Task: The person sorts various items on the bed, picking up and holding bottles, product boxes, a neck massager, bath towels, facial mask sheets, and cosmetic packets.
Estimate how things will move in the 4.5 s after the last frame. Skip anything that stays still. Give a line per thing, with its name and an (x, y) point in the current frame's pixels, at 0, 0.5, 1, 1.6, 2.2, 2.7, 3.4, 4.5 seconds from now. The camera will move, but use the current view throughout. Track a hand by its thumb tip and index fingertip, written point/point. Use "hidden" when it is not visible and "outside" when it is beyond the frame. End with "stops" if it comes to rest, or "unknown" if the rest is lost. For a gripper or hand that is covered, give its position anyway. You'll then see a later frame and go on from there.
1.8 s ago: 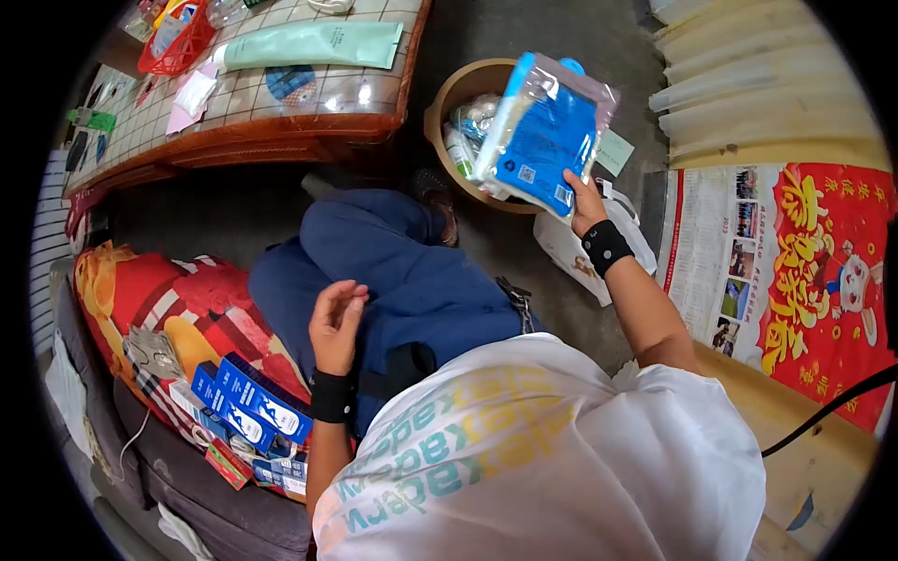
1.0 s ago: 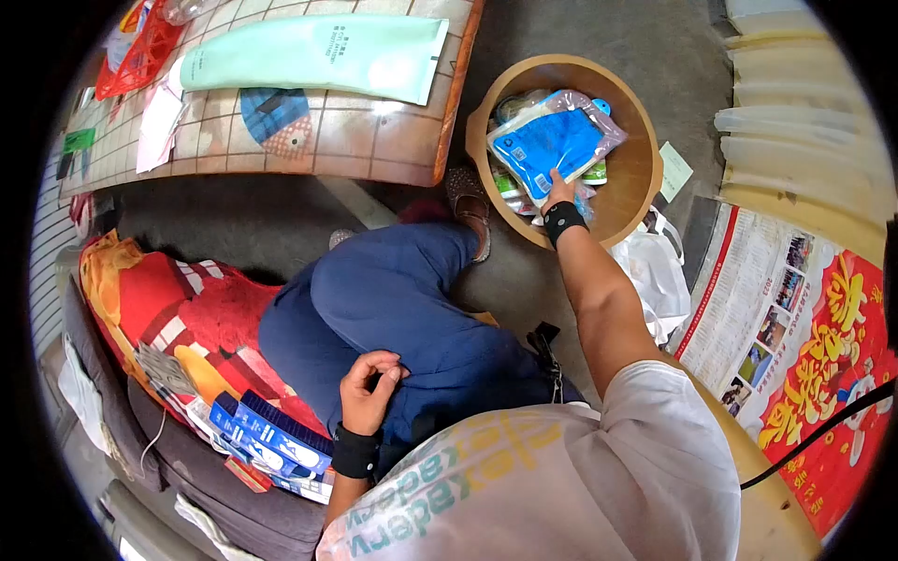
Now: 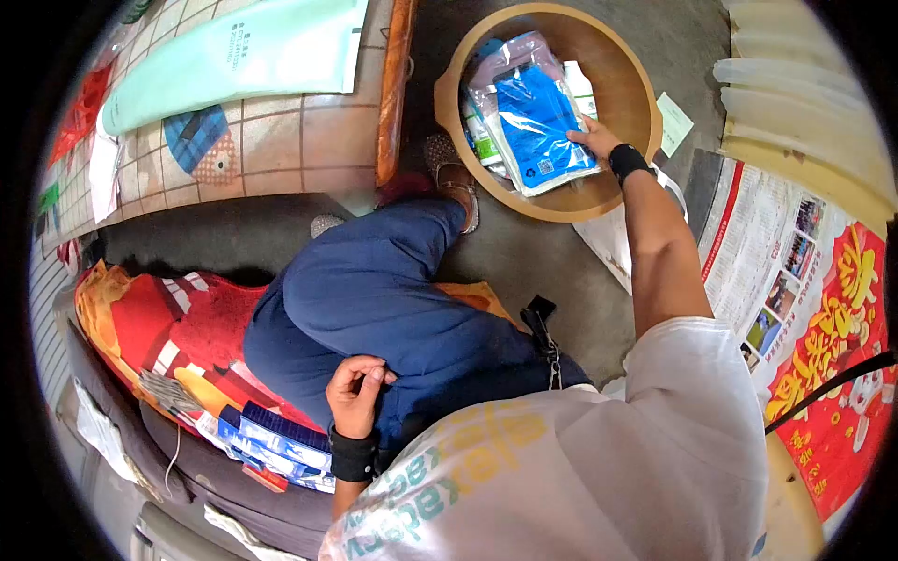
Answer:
blue and clear plastic packets: (536, 119) (526, 114) (524, 109) (505, 144) stops
mint green tube with dark cap: (356, 203) (356, 203) (356, 203) (356, 203) (356, 203) (356, 203) (273, 201) hidden
left hand: (378, 368)/(378, 364) (378, 366)/(379, 362) (380, 366)/(381, 362) (371, 375)/(375, 367) (314, 425)/(310, 421) (301, 413)/(291, 410) (291, 375)/(283, 371) (304, 423)/(300, 422)
right hand: (567, 136)/(565, 119) (558, 121)/(577, 91) (522, 147)/(523, 109) (489, 160)/(488, 149) (257, 253)/(258, 237) (310, 192)/(324, 164) (319, 212)/(321, 198) unknown

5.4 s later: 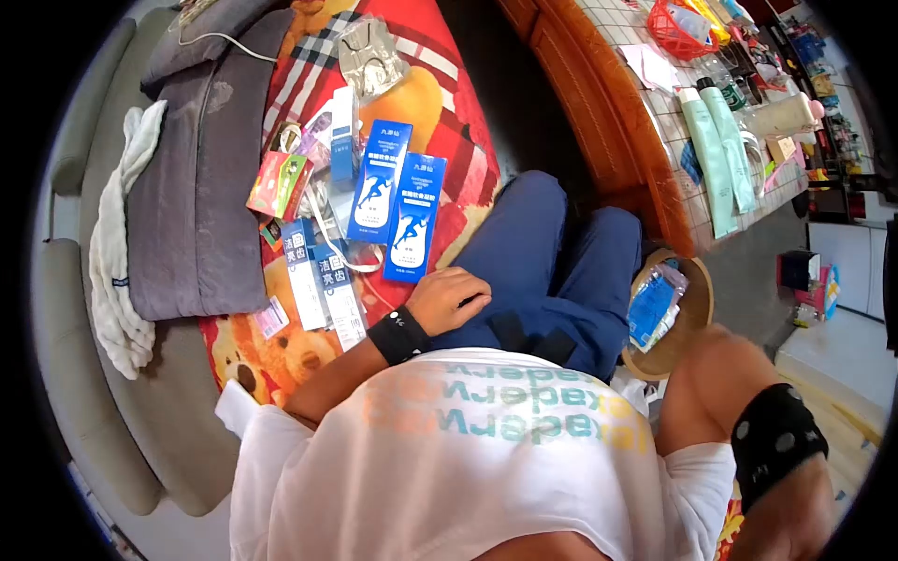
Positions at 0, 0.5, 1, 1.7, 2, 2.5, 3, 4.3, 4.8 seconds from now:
blue and white toothpaste box: (303, 273) (303, 273) (305, 269) (276, 289) (302, 256) (400, 179) (420, 201) (421, 260) (423, 238)
blue and white toothpaste box: (340, 295) (340, 295) (327, 289) (301, 318) (326, 301) (417, 229) (442, 249) (448, 253) (449, 242)
left hand: (485, 301)/(484, 296) (483, 249)/(479, 245) (340, 273)/(308, 251) (295, 302)/(263, 293) (325, 287)/(291, 274) (434, 236)/(392, 194) (417, 242)/(391, 210) (438, 269)/(426, 242) (410, 235)/(427, 235)

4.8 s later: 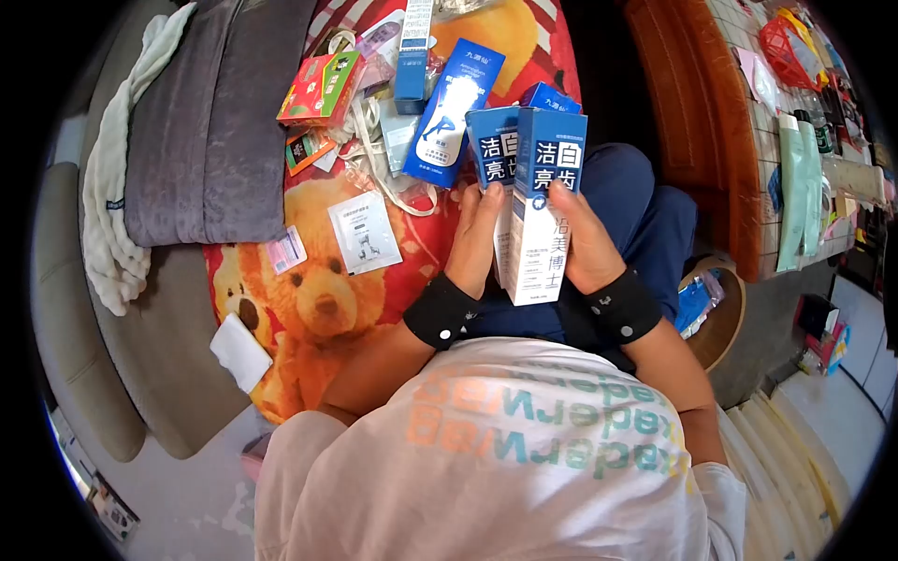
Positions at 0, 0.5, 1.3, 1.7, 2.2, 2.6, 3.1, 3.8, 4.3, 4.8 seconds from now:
blue and white toothpaste box: (497, 189) (520, 209) (547, 202) (534, 198) (438, 214) (438, 233) (422, 284) (429, 267) stops
blue and white toothpaste box: (544, 208) (554, 216) (581, 201) (564, 201) (447, 245) (436, 255) (437, 306) (447, 284) stops
white printed sachet: (365, 233) (365, 233) (350, 236) (368, 233) (366, 261) stops
small pink barcode packet: (286, 250) (286, 250) (286, 250) (286, 250) (306, 241) (327, 224) stops
red and green box: (321, 88) (321, 88) (321, 88) (321, 88) (321, 88) (321, 88) (320, 89) (454, 126) (585, 48) (590, 58)
left hand: (489, 185)/(506, 188) (552, 230)/(527, 192) (410, 215)/(378, 192) (361, 274)/(357, 249) (321, 251)/(290, 238) (338, 236)/(320, 222) (322, 140)/(292, 137) (390, 144)/(400, 137) (326, 94)/(313, 80) (363, 74)/(339, 55)
right hand: (551, 185)/(529, 169) (554, 188)/(549, 159) (590, 192)/(551, 187) (561, 201)/(527, 197) (420, 264)/(409, 235) (415, 277)/(406, 230) (438, 316)/(395, 279) (470, 126)/(463, 122) (606, 56)/(601, 55) (612, 61)/(604, 62)

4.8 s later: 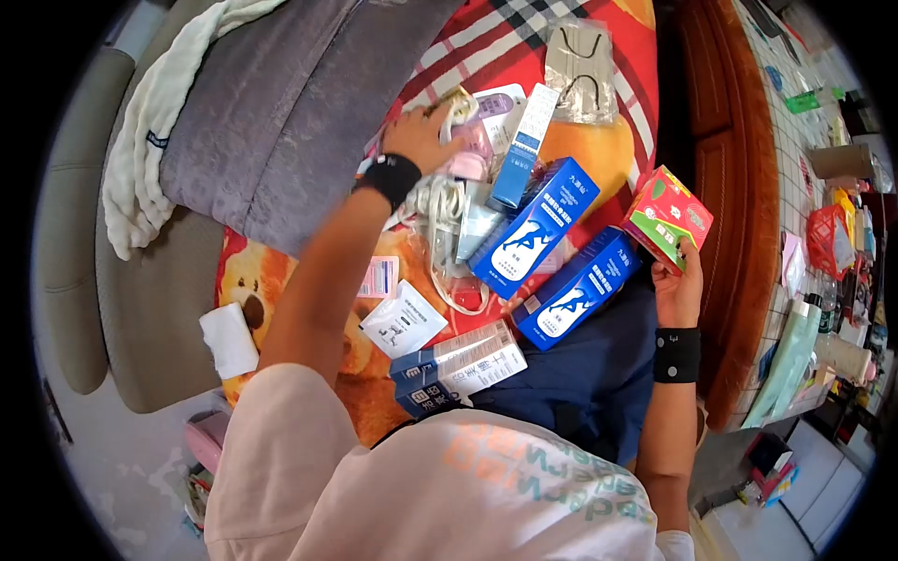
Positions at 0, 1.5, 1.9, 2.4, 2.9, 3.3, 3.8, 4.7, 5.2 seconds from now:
red and green box: (668, 219) (561, 57) (506, 55) stops
clear bag of beige face masks: (579, 72) (579, 72) (579, 77) (585, 82) (593, 112) stops
purple and white facial mask packet: (494, 109) (460, 157) (459, 156) (460, 161) (457, 159) (458, 151) (443, 170) (611, 330) (589, 353)
left hand: (463, 141)/(446, 105) (442, 148)/(433, 156) (444, 148)/(437, 153) (441, 147)/(434, 154) (444, 140)/(432, 148) (447, 154)/(441, 157) (414, 181)/(407, 176) (547, 300)/(569, 302) (561, 336)/(570, 305)
right hand: (688, 240)/(680, 234) (580, 58)/(593, 45) (578, 46)/(602, 28) (587, 97)/(589, 89) (615, 149)/(631, 124) (640, 209)/(648, 194) (607, 294)/(610, 267) (620, 353)/(615, 331) (704, 371)/(718, 352)

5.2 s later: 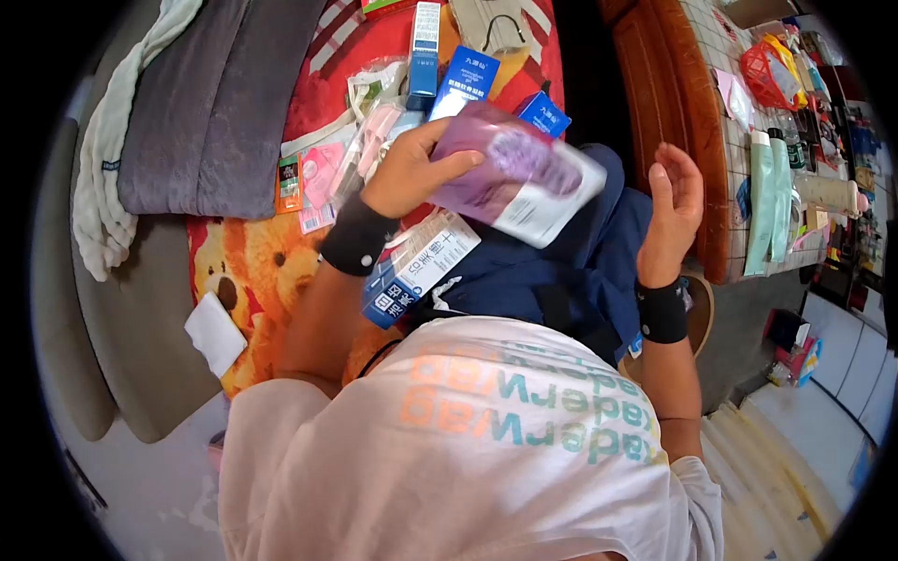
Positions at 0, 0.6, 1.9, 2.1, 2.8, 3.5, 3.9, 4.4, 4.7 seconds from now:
purple and white facial mask packet: (516, 173) (523, 200) (503, 185) (510, 187) (521, 192) (529, 193) (533, 192) (528, 195) (524, 197)
left hand: (478, 159)/(482, 137) (478, 133)/(491, 134) (472, 101)/(483, 102) (481, 101)/(493, 102) (495, 104)/(507, 103) (504, 109)/(514, 106) (528, 134)/(530, 119) (478, 84)/(500, 96) (469, 90)/(490, 95)
right hand: (653, 164)/(661, 145) (564, 176)/(540, 182) (561, 175)/(537, 178) (574, 175)/(550, 180) (587, 184)/(564, 185) (570, 191)/(550, 185) (559, 194)/(548, 184) stops

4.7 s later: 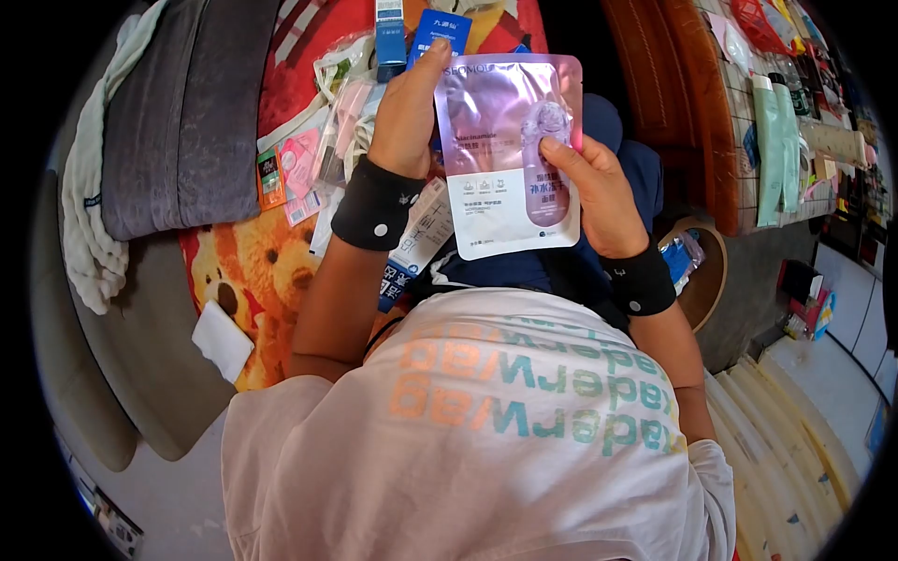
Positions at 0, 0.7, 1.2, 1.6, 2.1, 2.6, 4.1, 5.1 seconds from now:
bright blue box with runner picture: (439, 35) (439, 35) (427, 71) (420, 57) (385, 25) (374, 42) stops
purple and white facial mask packet: (511, 156) (555, 147) (547, 169) (544, 168) (542, 172) (544, 172) (652, 146) (565, 140)
pink and white cosmetic packet: (299, 163) (299, 163) (299, 163) (299, 163) (299, 163) (299, 163) (299, 162) (302, 183)
left hand: (433, 49)/(459, 51) (440, 122)/(474, 142) (447, 134)/(425, 93) (434, 100)/(418, 71) (391, 71)/(383, 62) (411, 113)/(412, 107) (292, 157)/(282, 144) (292, 179)/(294, 183)
right hand: (552, 143)/(530, 143) (576, 133)/(563, 123) (565, 149)/(552, 142) (560, 151)/(548, 141) (560, 150)/(548, 143) (561, 152)/(550, 144) (672, 141)/(659, 131) (590, 127)/(574, 118)

